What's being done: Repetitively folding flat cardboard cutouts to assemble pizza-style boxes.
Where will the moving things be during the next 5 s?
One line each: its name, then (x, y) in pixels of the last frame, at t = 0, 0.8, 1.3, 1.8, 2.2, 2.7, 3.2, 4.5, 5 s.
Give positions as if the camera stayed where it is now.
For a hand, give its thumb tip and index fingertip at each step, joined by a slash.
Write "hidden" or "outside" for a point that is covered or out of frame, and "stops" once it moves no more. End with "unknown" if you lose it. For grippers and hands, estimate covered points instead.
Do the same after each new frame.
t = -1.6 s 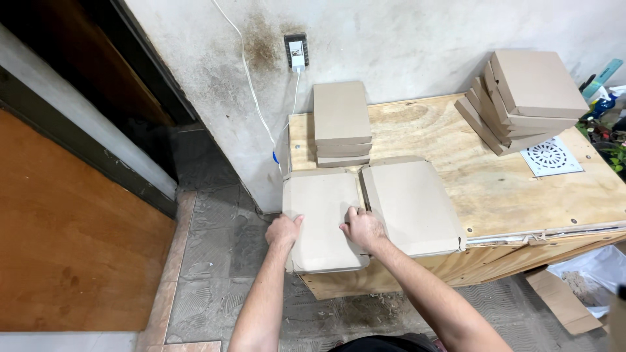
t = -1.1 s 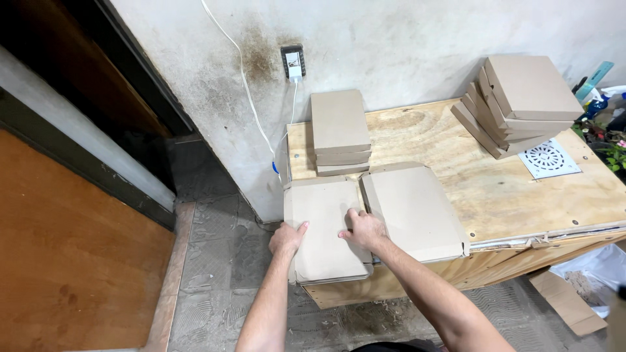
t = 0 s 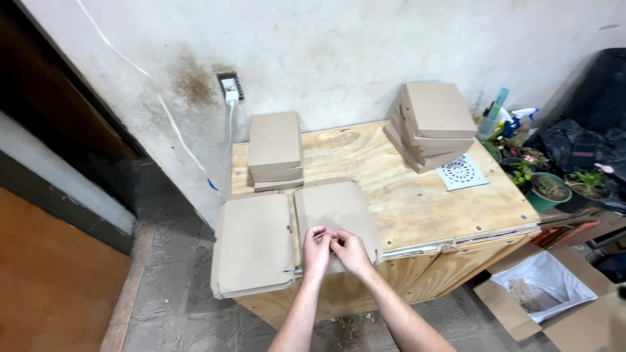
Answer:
brown cardboard box lid: (438, 109) (438, 109) (438, 109) (438, 109) (449, 108) (448, 123) (456, 162) (438, 191) (443, 172)
left hand: (328, 230)/(321, 226) (439, 212)/(432, 215) (442, 165)/(438, 177) (425, 144)/(434, 159) (430, 127)/(420, 125) (434, 134)/(424, 137) (466, 184)/(445, 184) (443, 210)/(422, 204) (429, 186)/(424, 186)
right hand: (328, 239)/(325, 235) (479, 220)/(471, 219) (502, 170)/(494, 175) (503, 135)/(498, 140) (494, 124)/(489, 128) (506, 124)/(495, 133) (505, 182)/(504, 176) (470, 206)/(468, 207) (495, 193)/(490, 189)

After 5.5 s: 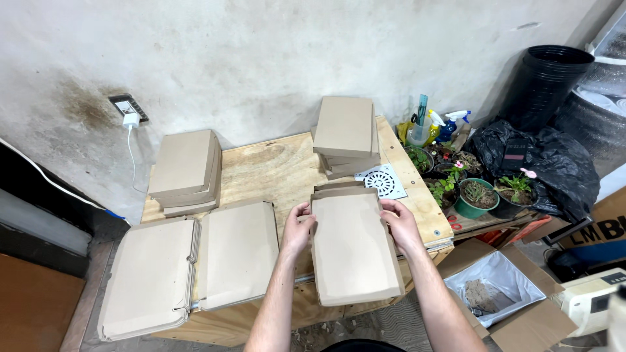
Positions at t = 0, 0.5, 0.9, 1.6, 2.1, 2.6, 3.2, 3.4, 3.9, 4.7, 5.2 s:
brown cardboard box lid: (353, 245) (362, 266) (375, 269) (376, 265) (378, 267) (364, 250) (367, 272) (365, 277) (366, 275) (364, 241) (391, 265)
left hand: (316, 218)/(310, 204) (335, 212)/(336, 205) (345, 217)/(341, 215) (344, 214)/(338, 219) (346, 213)/(338, 221) (322, 208)/(322, 213) (328, 209)/(331, 204) (331, 210)/(335, 208) (329, 210)/(329, 217) (313, 219)/(314, 219) (331, 217)/(337, 219)
right hand: (381, 213)/(381, 203) (366, 219)/(358, 210) (363, 222)/(349, 217) (366, 223)/(352, 217) (365, 221)/(353, 215) (385, 207)/(384, 194) (357, 213)/(346, 204) (356, 219)/(345, 214) (359, 217)/(351, 214) (407, 209)/(415, 187) (355, 226)/(344, 222)

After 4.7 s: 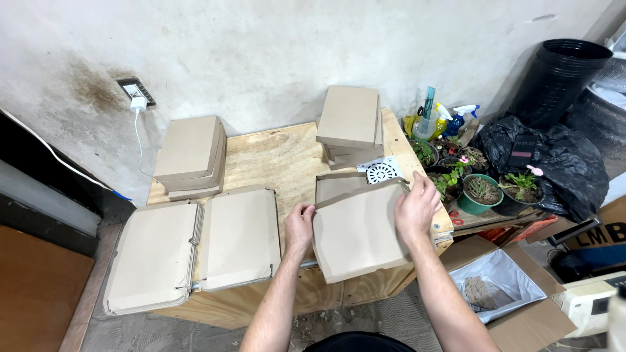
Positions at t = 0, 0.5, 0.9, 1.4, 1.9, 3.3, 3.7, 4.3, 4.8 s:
brown cardboard box lid: (362, 230) (387, 254) (387, 255) (382, 250) (369, 247) (357, 273) (329, 224) (303, 182) (329, 204)
left hand: (312, 206)/(313, 206) (330, 205)/(336, 207) (336, 210)/(332, 214) (332, 209)/(332, 213) (314, 203)/(317, 205) (311, 207)/(312, 208) (267, 190)/(270, 187) (247, 174)/(259, 175) (288, 215)/(285, 197)
right hand: (407, 199)/(415, 178) (354, 215)/(343, 210) (355, 216)/(344, 212) (379, 201)/(370, 193) (378, 201)/(377, 188) (336, 208)/(334, 200) (354, 194)/(368, 186) (353, 184)/(347, 175) (367, 192)/(360, 183)

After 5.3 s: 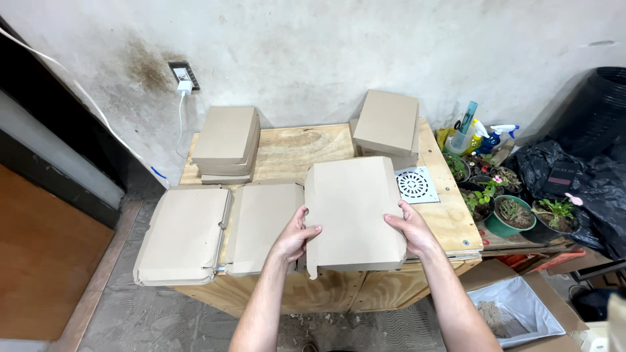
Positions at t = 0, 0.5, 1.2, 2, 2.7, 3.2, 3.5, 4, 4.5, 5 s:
brown cardboard box lid: (353, 213) (340, 242) (270, 235) (202, 234) (198, 234) stops
left hand: (319, 228)/(312, 209) (304, 248)/(298, 222) (237, 248)/(235, 231) (176, 234)/(170, 231) (181, 229)/(174, 234) (186, 227)/(174, 233) (183, 224)/(168, 234) (212, 218)/(202, 202) (298, 227)/(301, 222) (365, 242)/(360, 224)
right hand: (382, 215)/(386, 203) (375, 193)/(376, 194) (301, 200)/(306, 182) (221, 237)/(235, 229) (207, 230)/(227, 239) (201, 230)/(228, 238) (213, 229)/(231, 238) (232, 231)/(233, 230) (308, 225)/(306, 221) (376, 227)/(374, 225)

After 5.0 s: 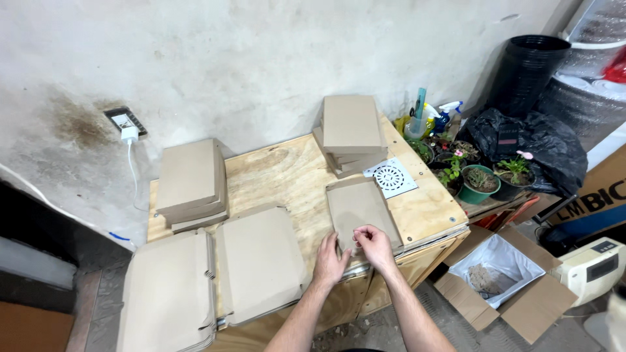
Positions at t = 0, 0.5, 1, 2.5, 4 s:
brown cardboard box base tray: (362, 215) (365, 214) (380, 238) (383, 244) (380, 258)
left hand: (349, 249)/(339, 233) (351, 246)/(337, 232) (340, 240)/(325, 233) (334, 233)/(330, 234) (329, 236)/(328, 229)
right hand: (355, 232)/(353, 230) (404, 221)/(396, 210) (395, 207)/(393, 207) (346, 235)/(340, 231) (340, 251)/(335, 232)

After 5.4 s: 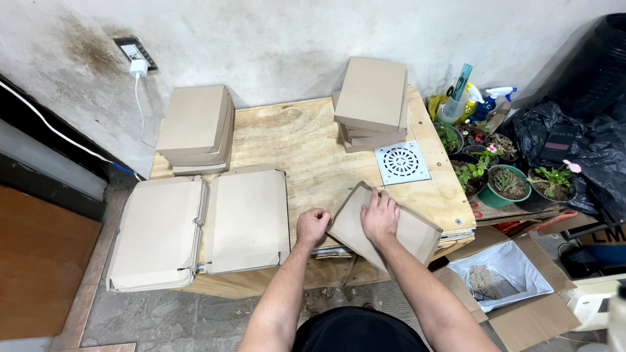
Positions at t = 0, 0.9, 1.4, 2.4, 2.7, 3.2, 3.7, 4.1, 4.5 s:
brown cardboard box base tray: (384, 230) (381, 232) (381, 233) (388, 234) (379, 237) (366, 247) (366, 249) (360, 250) (365, 239)
left hand: (330, 214)/(330, 217) (331, 211)/(324, 213) (329, 213)/(323, 214) (323, 214)/(329, 212) (327, 210)/(329, 210) (321, 209)/(323, 202) (326, 207)/(323, 207) (319, 209)/(309, 208) (321, 190)/(323, 194)
right hand: (361, 208)/(375, 189) (343, 213)/(337, 210) (342, 213)/(340, 209) (382, 206)/(380, 194) (348, 217)/(345, 212) (333, 223)/(333, 201) (332, 222)/(332, 204) (357, 207)/(362, 194) (387, 207)/(392, 203)

